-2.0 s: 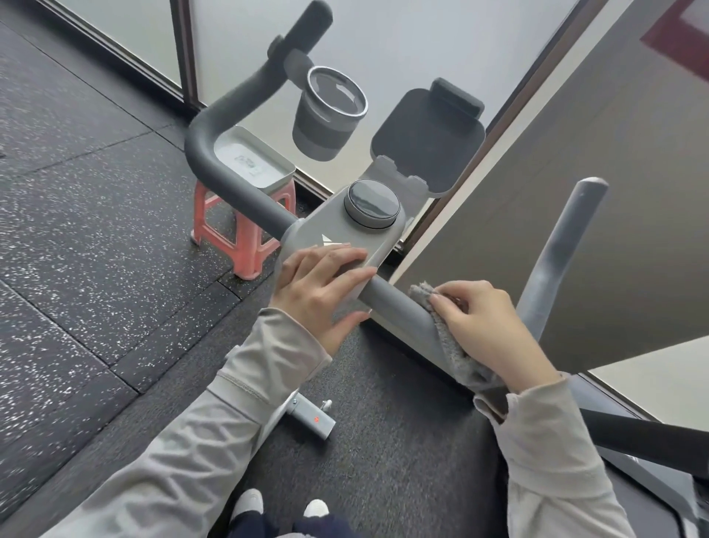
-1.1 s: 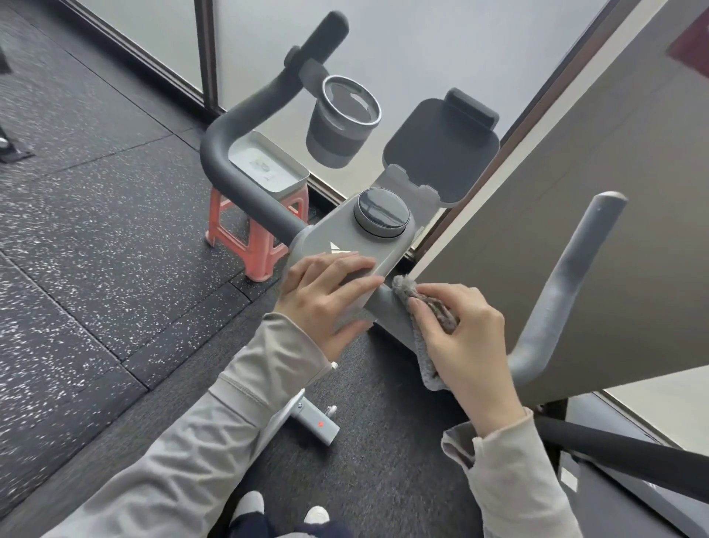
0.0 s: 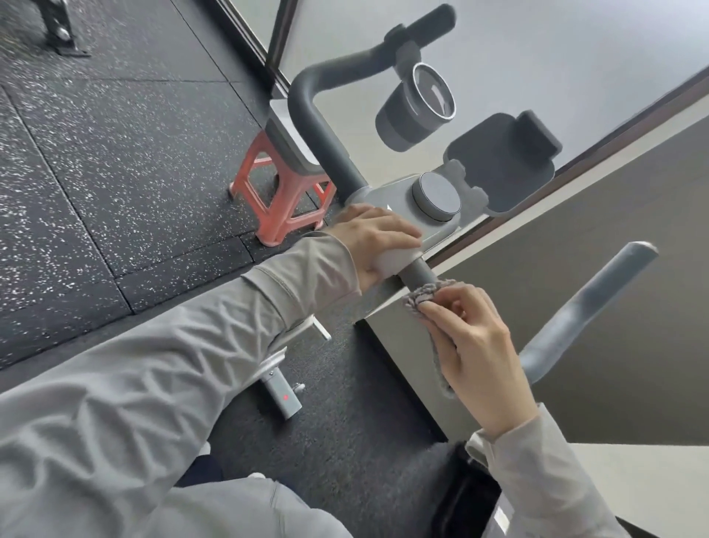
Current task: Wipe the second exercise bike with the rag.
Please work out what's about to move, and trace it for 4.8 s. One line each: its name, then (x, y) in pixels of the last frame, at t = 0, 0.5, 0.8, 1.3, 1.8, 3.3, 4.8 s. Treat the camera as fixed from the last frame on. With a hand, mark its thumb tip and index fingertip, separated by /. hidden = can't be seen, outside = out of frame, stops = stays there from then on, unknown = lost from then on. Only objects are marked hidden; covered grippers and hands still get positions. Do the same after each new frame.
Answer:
gray cleaning rag: (427, 302) (461, 343) (507, 376) (501, 356) (530, 348) (628, 282) (542, 300)
left hand: (383, 272)/(425, 235) (422, 308)/(441, 264) (464, 356)/(465, 316) (484, 360)/(466, 305) (495, 364)/(470, 313) (585, 377)/(558, 340) (528, 381)/(519, 354)
right hand: (426, 307)/(421, 307) (470, 315)/(465, 303) (511, 347)/(510, 338) (499, 314)/(487, 309) (530, 344)/(522, 337) (635, 285)/(637, 272) (564, 297)/(544, 292)

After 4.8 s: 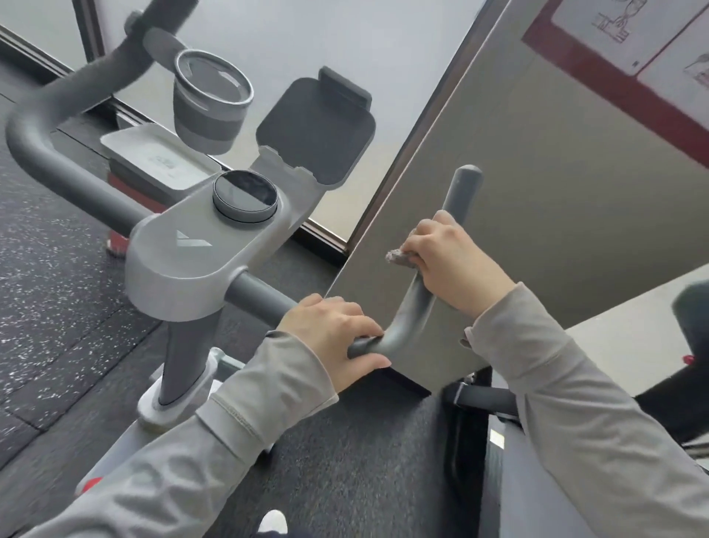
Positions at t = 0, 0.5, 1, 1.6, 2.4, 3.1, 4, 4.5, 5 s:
gray cleaning rag: (400, 258) (442, 167) (480, 183) (483, 177) (478, 184) (464, 217) (423, 316) (370, 369) (332, 364)
left hand: (396, 354)/(388, 326) (434, 285)/(428, 253) (457, 252)/(448, 192) (453, 253)/(452, 190) (450, 255)/(464, 191) (440, 283)/(442, 223) (361, 338)/(357, 309) (292, 317)/(296, 296) (268, 303)/(273, 289)
right hand: (416, 248)/(402, 249) (455, 191)/(444, 181) (488, 164)/(478, 155) (478, 150)/(460, 155) (478, 159)/(470, 156) (486, 189)/(465, 188) (440, 291)/(417, 285) (407, 339)/(383, 341) (358, 342)/(366, 341)

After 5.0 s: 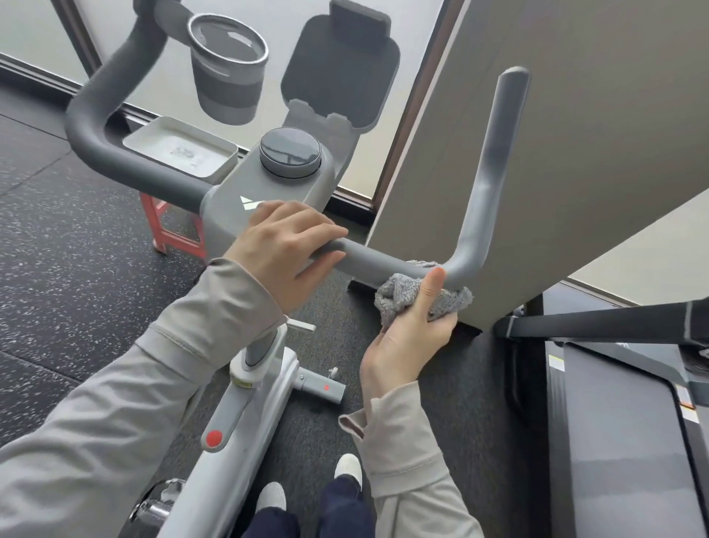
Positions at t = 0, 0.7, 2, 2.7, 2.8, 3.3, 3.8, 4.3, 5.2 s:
gray cleaning rag: (408, 296) (293, 266) (416, 249) (340, 241) (355, 247) (363, 252) (434, 267) (455, 187) (457, 144)
left hand: (341, 247)/(339, 235) (266, 229)/(268, 219) (318, 241)/(320, 229) (302, 252)/(308, 217) (306, 252)/(311, 213) (307, 258)/(308, 221) (390, 246)/(377, 241) (391, 243)/(381, 237) (393, 242)/(381, 234)
right hand: (433, 268)/(433, 272) (303, 222)/(327, 238) (411, 262)/(430, 226) (335, 230)/(341, 229) (347, 233)/(346, 228) (338, 228)/(335, 235) (419, 255)/(436, 265) (458, 188)/(452, 180) (467, 141)/(474, 133)

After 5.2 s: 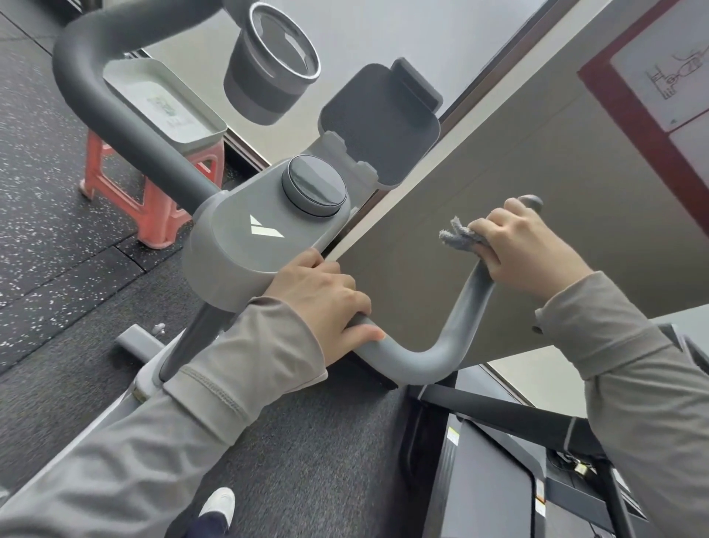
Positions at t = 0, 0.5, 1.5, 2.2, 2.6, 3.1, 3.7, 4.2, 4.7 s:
gray cleaning rag: (465, 237) (518, 189) (535, 230) (461, 288) (411, 334) (411, 334) (479, 359) (415, 408) (389, 394)
left hand: (394, 321)/(377, 301) (392, 322)/(376, 301) (401, 332)/(372, 314) (388, 334)/(373, 307) (383, 331)/(371, 308) (384, 333)/(368, 310) (396, 339)/(372, 317) (385, 335)/(372, 312) (366, 326)/(364, 305)
right hand: (475, 239)/(483, 234) (523, 187)/(517, 176) (544, 221)/(538, 213) (461, 298)/(462, 278) (418, 333)/(412, 325) (418, 328)/(412, 329) (468, 365)/(486, 355) (414, 402)/(447, 405) (380, 381)/(405, 387)

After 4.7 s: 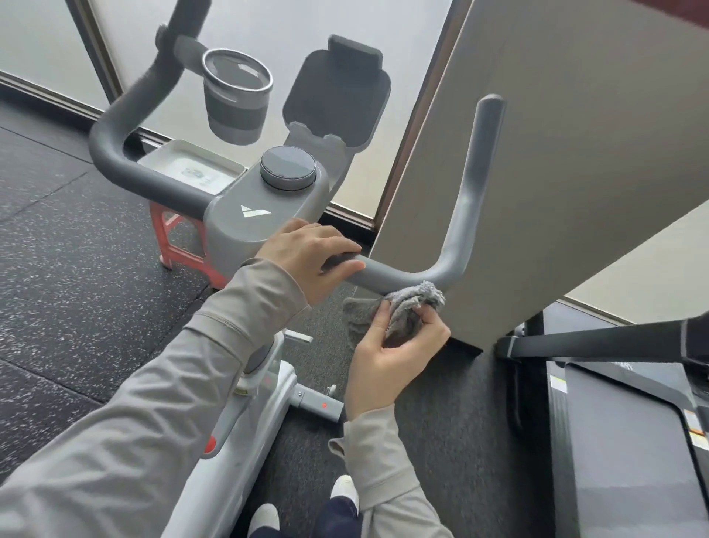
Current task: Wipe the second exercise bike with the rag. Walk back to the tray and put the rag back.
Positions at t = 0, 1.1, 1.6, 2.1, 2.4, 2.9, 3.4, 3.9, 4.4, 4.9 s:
gray cleaning rag: (397, 311) (445, 408) outside hidden hidden hidden hidden hidden hidden hidden
left hand: (360, 261)/(357, 247) (331, 478)/(301, 461) outside outside outside unknown
right hand: (386, 302)/(409, 301) (439, 416)/(437, 404) outside unknown

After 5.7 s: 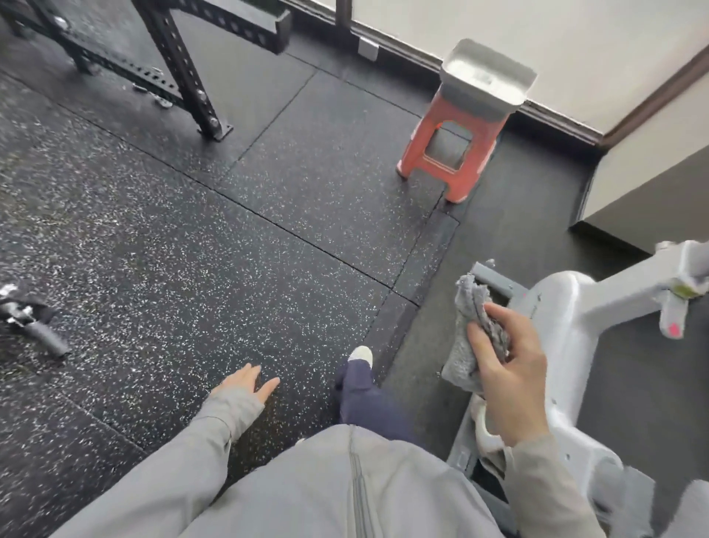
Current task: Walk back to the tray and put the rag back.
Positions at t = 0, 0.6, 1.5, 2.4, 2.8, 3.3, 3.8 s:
gray cleaning rag: (472, 331) (517, 128) outside outside outside outside outside
left hand: (275, 378)/(256, 365) (348, 206)/(333, 200) (422, 81)/(407, 83) (452, 9)/(440, 14) outside outside outside
right hand: (466, 324)/(477, 306) (511, 130)/(524, 103) outside outside outside outside outside

